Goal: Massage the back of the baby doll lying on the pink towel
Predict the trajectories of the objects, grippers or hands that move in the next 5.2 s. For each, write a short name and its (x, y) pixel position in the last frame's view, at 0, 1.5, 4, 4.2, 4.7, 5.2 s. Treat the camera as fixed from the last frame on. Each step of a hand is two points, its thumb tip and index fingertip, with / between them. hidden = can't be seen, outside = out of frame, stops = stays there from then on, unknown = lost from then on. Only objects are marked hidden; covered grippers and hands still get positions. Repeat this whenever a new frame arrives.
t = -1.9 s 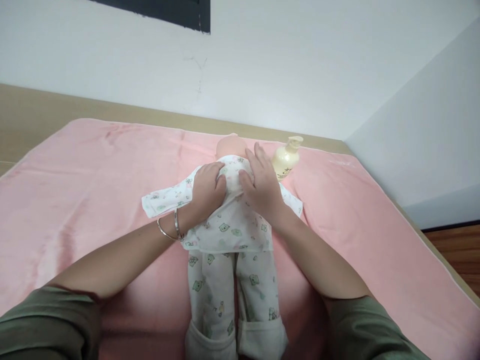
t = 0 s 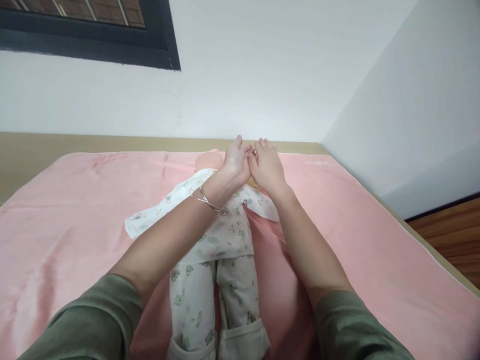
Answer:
right hand: (251, 154)/(251, 144) (115, 300)/(123, 197) (198, 237)/(178, 176) (205, 188)/(195, 174) (212, 189)/(217, 175) (215, 184)/(219, 175)

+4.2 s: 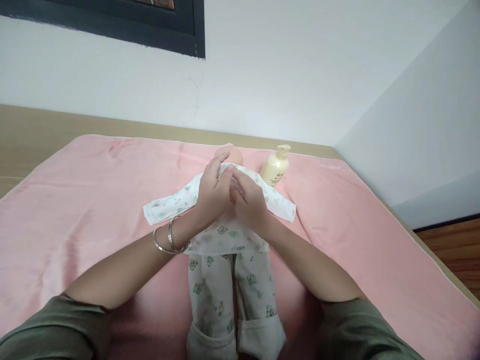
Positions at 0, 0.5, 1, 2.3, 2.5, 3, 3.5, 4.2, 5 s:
left hand: (227, 165)/(230, 153) (223, 179)/(225, 172) (225, 181)/(228, 177) (222, 179)/(221, 173) (230, 191)/(228, 176) (226, 190)/(229, 186) (221, 184)/(223, 190) (227, 194)/(228, 190) (226, 191)/(228, 191)
right hand: (231, 183)/(220, 169) (233, 184)/(236, 171) (236, 181)/(238, 171) (227, 194)/(225, 177) (235, 178)/(237, 167) (234, 184)/(233, 178) (231, 186)/(231, 175) (235, 178)/(237, 171) (234, 180)/(239, 167)

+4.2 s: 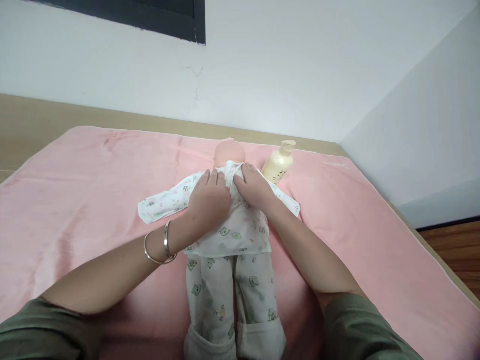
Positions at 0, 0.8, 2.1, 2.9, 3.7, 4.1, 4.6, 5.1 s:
left hand: (227, 191)/(229, 186) (226, 188)/(228, 188) (222, 183)/(226, 180) (220, 178)/(223, 181) (219, 180)/(224, 173) (220, 181)/(225, 171) (221, 181)/(224, 171) (223, 184)/(225, 171)
right hand: (236, 174)/(238, 167) (235, 177)/(240, 163) (234, 180)/(238, 165) (231, 189)/(231, 178) (228, 187)/(228, 169) (241, 174)/(235, 153) (230, 183)/(227, 167) (233, 180)/(225, 167)

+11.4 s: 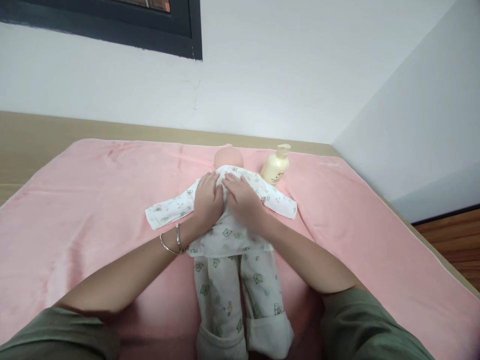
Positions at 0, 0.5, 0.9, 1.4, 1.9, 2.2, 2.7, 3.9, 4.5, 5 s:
left hand: (218, 184)/(222, 174) (222, 186)/(222, 173) (223, 186)/(224, 174) (226, 187)/(222, 174) (224, 186)/(224, 178) (222, 187)/(224, 183) (219, 186)/(223, 179) (226, 190)/(228, 182) (226, 188)/(226, 184) (225, 184)/(223, 178)
right hand: (228, 188)/(219, 178) (230, 192)/(222, 177) (230, 194)/(221, 179) (232, 189)/(223, 175) (235, 186)/(236, 178) (233, 188)/(239, 173) (232, 190)/(234, 175) (235, 181)/(237, 180) (234, 184)/(236, 175) (235, 180)/(234, 180)

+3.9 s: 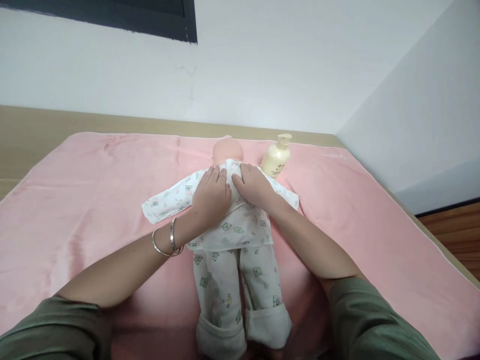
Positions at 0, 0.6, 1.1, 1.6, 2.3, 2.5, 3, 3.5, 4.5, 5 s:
right hand: (234, 174)/(237, 173) (234, 177)/(235, 167) (234, 173)/(234, 172) (235, 174)/(237, 177) (232, 176)/(232, 167) (233, 173)/(237, 163) (233, 172)/(235, 165) (235, 171)/(234, 168) (233, 175)/(228, 160) (232, 176)/(228, 160)

